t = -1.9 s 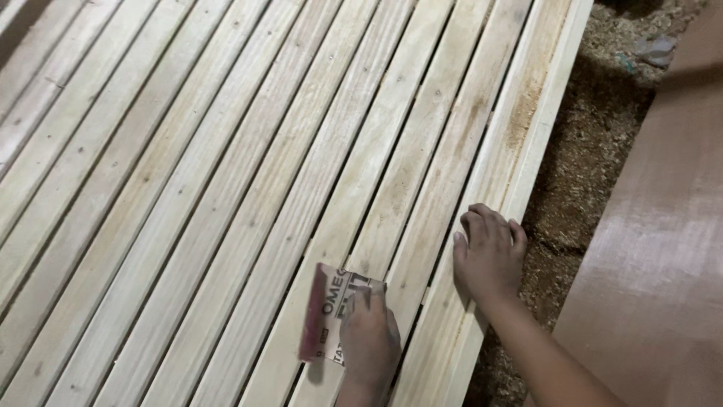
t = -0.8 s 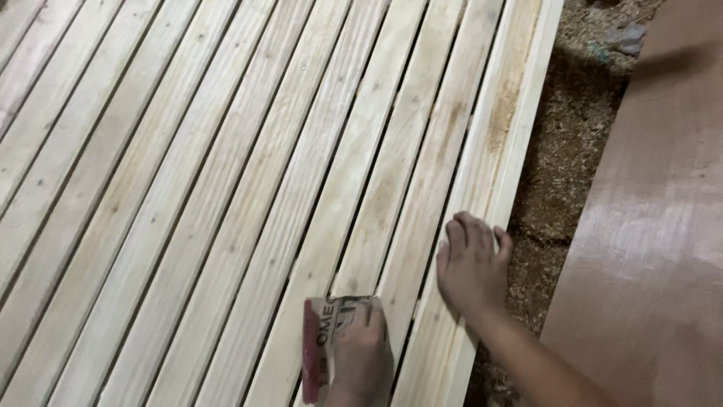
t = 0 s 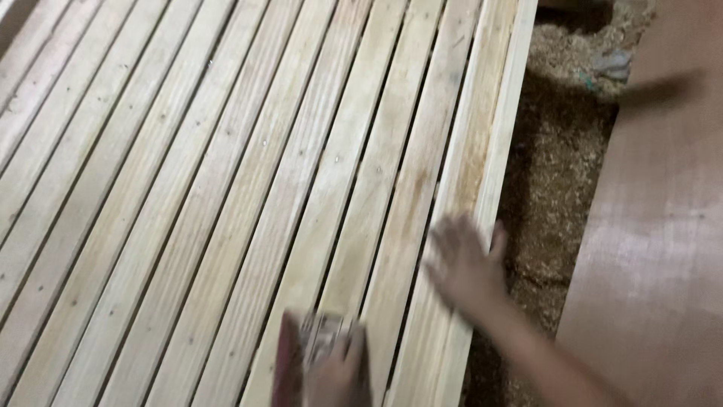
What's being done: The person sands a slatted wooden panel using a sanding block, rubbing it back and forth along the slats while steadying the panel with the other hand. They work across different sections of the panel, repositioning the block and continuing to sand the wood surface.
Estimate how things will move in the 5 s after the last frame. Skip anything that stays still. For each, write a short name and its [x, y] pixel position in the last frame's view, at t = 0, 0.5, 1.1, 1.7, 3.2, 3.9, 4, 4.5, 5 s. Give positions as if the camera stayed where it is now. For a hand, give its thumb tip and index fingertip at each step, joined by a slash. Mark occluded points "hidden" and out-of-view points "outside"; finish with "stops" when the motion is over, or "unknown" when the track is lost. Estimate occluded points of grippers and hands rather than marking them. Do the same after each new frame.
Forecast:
folded maroon sandpaper with printed backing: [314, 357] [350, 225] [330, 270] [328, 282] [348, 229] [334, 262] [337, 256] [330, 272] [350, 244]
left hand: [360, 351]/[358, 322] [394, 219]/[397, 204] [379, 264]/[379, 237] [373, 285]/[378, 256] [388, 238]/[393, 216] [386, 257]/[388, 243] [386, 255]/[388, 242] [382, 274]/[386, 262] [387, 236]/[394, 223]
right hand: [421, 264]/[430, 221] [427, 207]/[452, 173] [424, 216]/[448, 183] [425, 217]/[449, 183] [434, 202]/[457, 168] [448, 197]/[456, 175] [457, 194]/[459, 172] [484, 197]/[484, 166] [466, 204]/[482, 172]

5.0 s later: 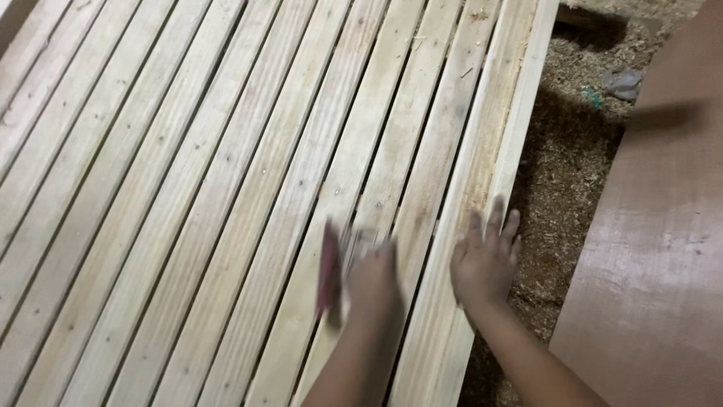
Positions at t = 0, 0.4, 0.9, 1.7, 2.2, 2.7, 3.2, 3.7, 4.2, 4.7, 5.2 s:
folded maroon sandpaper with printed backing: [347, 267] [355, 228] [357, 215] [388, 122] [396, 96] [394, 105] [390, 110] [396, 96] [347, 247] [339, 271] [403, 88]
left hand: [385, 260]/[392, 247] [399, 227]/[400, 214] [397, 216]/[401, 197] [425, 128]/[429, 119] [435, 100]/[436, 94] [432, 109]/[433, 91] [431, 116]/[430, 98] [434, 96]/[433, 92] [394, 251]/[394, 217] [386, 275]/[385, 243] [440, 99]/[443, 93]
right hand: [465, 233]/[484, 201] [460, 243]/[475, 215] [453, 256]/[472, 226] [478, 121]/[502, 94] [477, 130]/[499, 105] [474, 133]/[494, 108] [472, 137]/[494, 111] [474, 130]/[495, 101] [468, 153]/[487, 121] [471, 161]/[487, 135] [471, 173]/[486, 146]

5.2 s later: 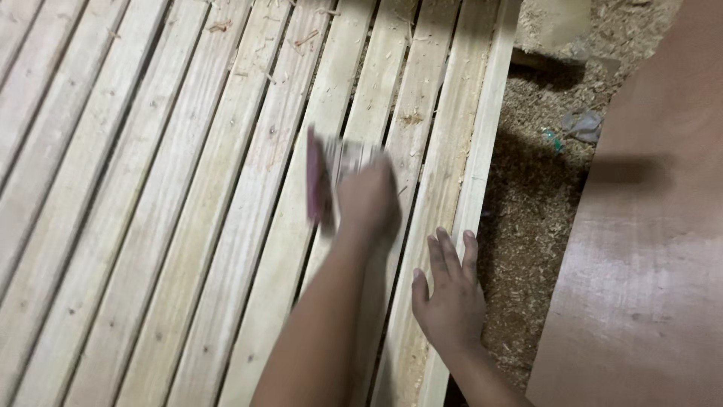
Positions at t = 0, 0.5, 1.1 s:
folded maroon sandpaper with printed backing: [339, 176] [327, 217] [292, 361]
left hand: [381, 187]/[384, 181] [378, 222]/[373, 208] [349, 362]/[340, 319]

